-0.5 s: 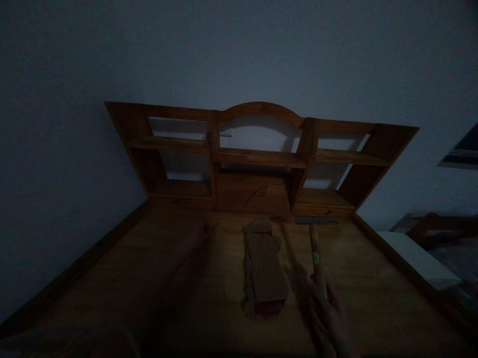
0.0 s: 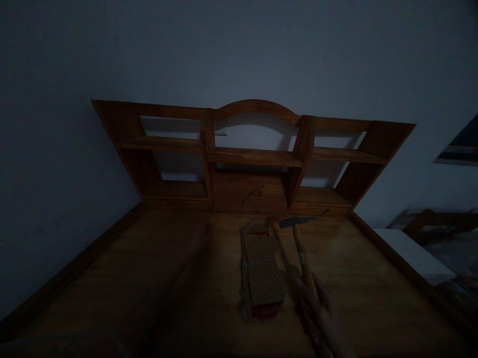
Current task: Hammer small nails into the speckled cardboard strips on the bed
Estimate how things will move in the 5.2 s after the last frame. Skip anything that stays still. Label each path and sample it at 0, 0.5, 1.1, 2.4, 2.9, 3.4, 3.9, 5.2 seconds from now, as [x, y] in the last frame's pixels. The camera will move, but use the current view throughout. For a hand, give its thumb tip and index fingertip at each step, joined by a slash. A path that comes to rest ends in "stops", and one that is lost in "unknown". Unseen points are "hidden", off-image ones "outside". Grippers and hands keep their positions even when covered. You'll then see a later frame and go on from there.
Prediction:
wooden-handled hammer: [302, 259] [309, 260] [299, 257] [310, 255] [284, 259] stops
small metal nail: hidden [257, 230] [261, 238] stops
left hand: [212, 227]/[212, 231] [259, 229]/[258, 230] [261, 238]/[260, 237] [263, 240]/[265, 240] stops
right hand: [302, 282]/[303, 274] [306, 279]/[304, 275] [297, 277]/[298, 274] [307, 286]/[307, 282] [290, 292]/[289, 286] [288, 296]/[288, 290] stops

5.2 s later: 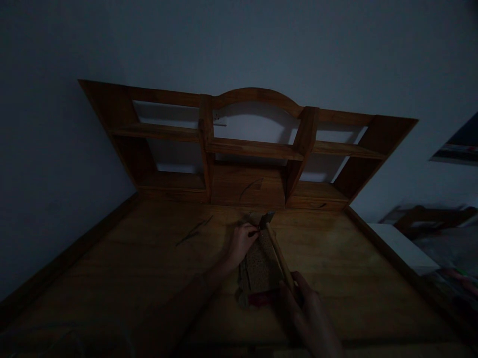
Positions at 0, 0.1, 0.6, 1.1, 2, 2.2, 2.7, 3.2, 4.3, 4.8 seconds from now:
wooden-handled hammer: [279, 254] [279, 254] [288, 250] [289, 252] [284, 248] [283, 248] [285, 250] stops
left hand: [259, 233]/[262, 233] [259, 233]/[262, 233] [261, 233]/[261, 232] [254, 224]/[258, 218] [259, 229]/[261, 230] [258, 229]/[260, 230] [258, 228]/[259, 228] [258, 228]/[261, 230] [261, 232]/[258, 231] [260, 233]/[260, 234]
right hand: [285, 284]/[284, 281] [285, 284]/[283, 281] [289, 279]/[289, 275] [292, 281]/[291, 277] [286, 274]/[286, 274] [287, 274]/[283, 271] [288, 278]/[287, 276] [290, 278]/[287, 276] [290, 279]/[286, 276] [289, 281]/[286, 280]

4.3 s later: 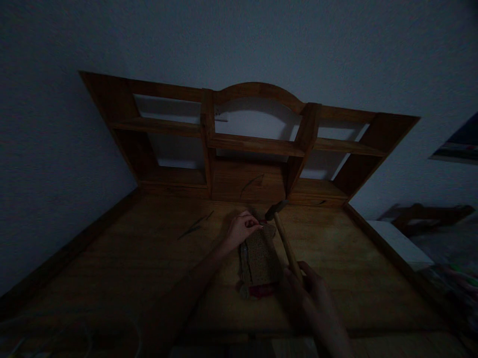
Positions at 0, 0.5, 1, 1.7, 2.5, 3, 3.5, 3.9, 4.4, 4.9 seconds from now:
wooden-handled hammer: [286, 244] [285, 245] [283, 250] [284, 246] [282, 250] [281, 251] [285, 248] [304, 252] [311, 257] [309, 257]
right hand: [291, 270]/[287, 268] [289, 272]/[286, 272] [289, 276]/[284, 276] [287, 274]/[284, 274] [286, 278]/[285, 277] [286, 280]/[284, 277] [290, 279]/[287, 276] [304, 277]/[302, 277] [310, 272]/[309, 282] [310, 272]/[309, 281]

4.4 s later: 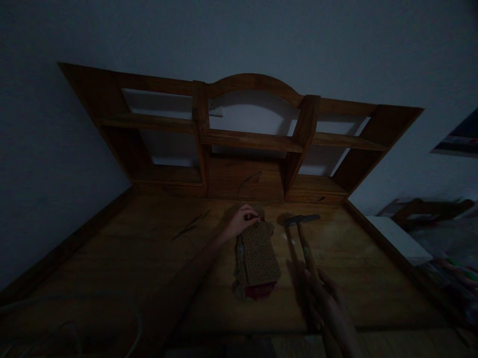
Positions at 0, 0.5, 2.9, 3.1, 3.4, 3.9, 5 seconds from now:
small metal nail: hidden hidden hidden hidden [238, 217] [257, 224] [258, 228]
right hand: [308, 272]/[307, 282] [308, 272]/[307, 281] [310, 280]/[309, 293] [310, 281]/[308, 292] [311, 280]/[305, 285] [306, 274]/[304, 282] [304, 277]/[301, 278]

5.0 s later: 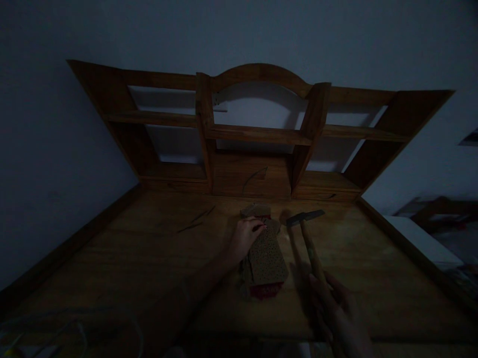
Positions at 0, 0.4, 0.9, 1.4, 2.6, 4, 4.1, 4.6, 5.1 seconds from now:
wooden-handled hammer: [311, 254] [299, 255] [289, 256] [289, 261] [287, 256] [286, 249] stops
right hand: [314, 278]/[311, 279] [300, 292]/[299, 280] [294, 292]/[290, 276] [293, 296]/[288, 283] [291, 292]/[285, 280] [285, 273]/[283, 268] [284, 273]/[282, 267] [283, 275]/[279, 270] [284, 275]/[280, 271]

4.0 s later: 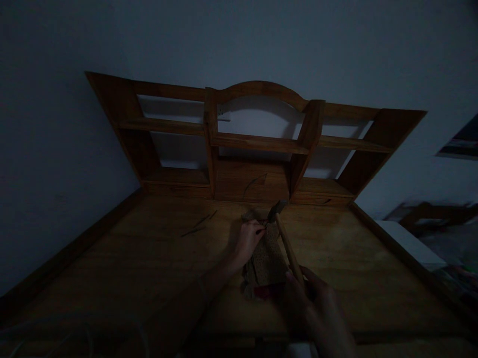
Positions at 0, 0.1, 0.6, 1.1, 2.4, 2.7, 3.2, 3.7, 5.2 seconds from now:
wooden-handled hammer: [289, 250] [288, 248] [285, 250] [286, 251] hidden [290, 256] [290, 257] [289, 256] [311, 253]

